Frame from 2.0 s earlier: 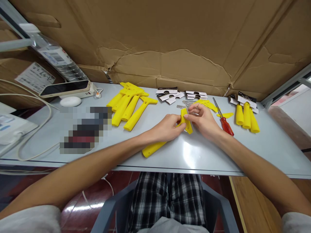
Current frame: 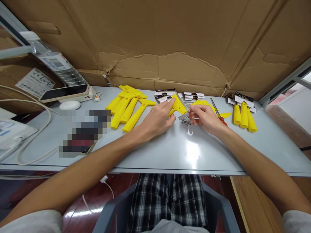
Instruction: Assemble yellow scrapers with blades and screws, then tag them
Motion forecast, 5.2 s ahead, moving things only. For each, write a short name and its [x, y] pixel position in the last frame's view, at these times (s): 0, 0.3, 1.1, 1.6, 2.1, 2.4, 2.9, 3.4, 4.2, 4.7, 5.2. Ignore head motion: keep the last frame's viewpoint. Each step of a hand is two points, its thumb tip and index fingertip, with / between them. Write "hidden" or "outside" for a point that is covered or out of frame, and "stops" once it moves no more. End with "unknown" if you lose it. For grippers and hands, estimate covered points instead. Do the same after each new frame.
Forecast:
yellow plastic scraper: [171, 113] [162, 122] [166, 124] [166, 124] [166, 124] [169, 129] stops
left hand: [171, 114]/[175, 100] [174, 115]/[175, 114] [177, 120]/[174, 118] [177, 120]/[174, 117] [177, 120]/[174, 118] [180, 123]/[177, 120] stops
right hand: [188, 105]/[190, 114] [190, 103]/[192, 113] [197, 109]/[197, 111] [202, 112]/[198, 111] [198, 114]/[197, 115] [195, 105]/[192, 107] [188, 112]/[187, 112] [188, 113]/[187, 112] [187, 113]/[185, 113] [185, 113]/[187, 111] [184, 113]/[186, 113]

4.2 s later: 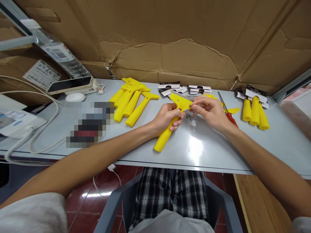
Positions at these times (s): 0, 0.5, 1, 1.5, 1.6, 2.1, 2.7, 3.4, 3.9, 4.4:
yellow plastic scraper: [172, 123] [172, 123] [172, 123] [172, 123] [173, 123] [169, 116] stops
red-handled screwdriver: [228, 114] [228, 114] [228, 114] [228, 114] [228, 114] [229, 116] [250, 77] [241, 85] stops
left hand: [185, 117]/[184, 113] [185, 117]/[183, 115] [186, 118]/[184, 115] [186, 118]/[183, 115] [185, 118]/[183, 115] [177, 108]/[172, 106] stops
right hand: [192, 107]/[190, 107] [190, 107]/[192, 105] [189, 107]/[191, 107] [189, 107]/[192, 108] [188, 106]/[192, 106] [223, 120]/[231, 114] [254, 75]/[261, 71] [258, 70]/[270, 70] [256, 70]/[270, 70] [255, 71]/[270, 70]

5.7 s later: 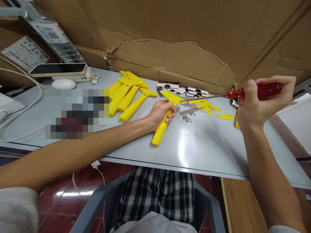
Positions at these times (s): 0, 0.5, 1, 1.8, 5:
red-handled screwdriver: [235, 94] [232, 100] [233, 100] hidden [232, 96]
right hand: [250, 83]/[262, 84] [258, 97]/[263, 88] [250, 94]/[272, 79] unknown

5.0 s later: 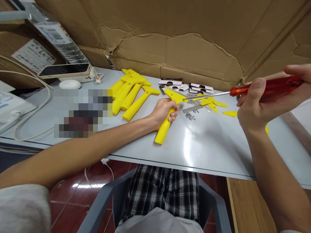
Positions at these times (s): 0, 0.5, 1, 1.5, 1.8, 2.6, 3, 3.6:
red-handled screwdriver: [241, 91] [247, 90] [243, 91] [240, 92] [240, 90] [242, 92] [242, 88] [240, 90]
right hand: [260, 78]/[281, 68] [283, 79]/[294, 67] [272, 80]/[288, 69] [266, 88]/[284, 70] [257, 85]/[284, 67] [259, 83]/[286, 65] [260, 82]/[286, 61] [263, 86]/[285, 62]

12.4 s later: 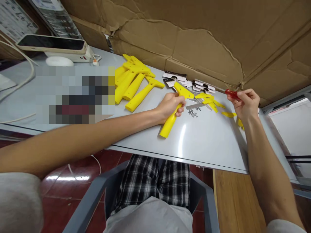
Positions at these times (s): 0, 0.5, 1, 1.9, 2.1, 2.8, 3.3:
red-handled screwdriver: [230, 93] [237, 112] [223, 111] [225, 116] [225, 116] [225, 116] hidden
left hand: [185, 103]/[182, 100] [187, 104]/[183, 99] [186, 101]/[181, 98] [186, 102]/[181, 98] [186, 103]/[181, 99] [188, 93]/[190, 95] [190, 97]/[187, 95]
right hand: [237, 94]/[242, 95] [237, 120]/[240, 121] [218, 114]/[226, 117] [199, 100]/[198, 99] [202, 99]/[200, 99] [200, 99]/[198, 99] [204, 96]/[202, 95]

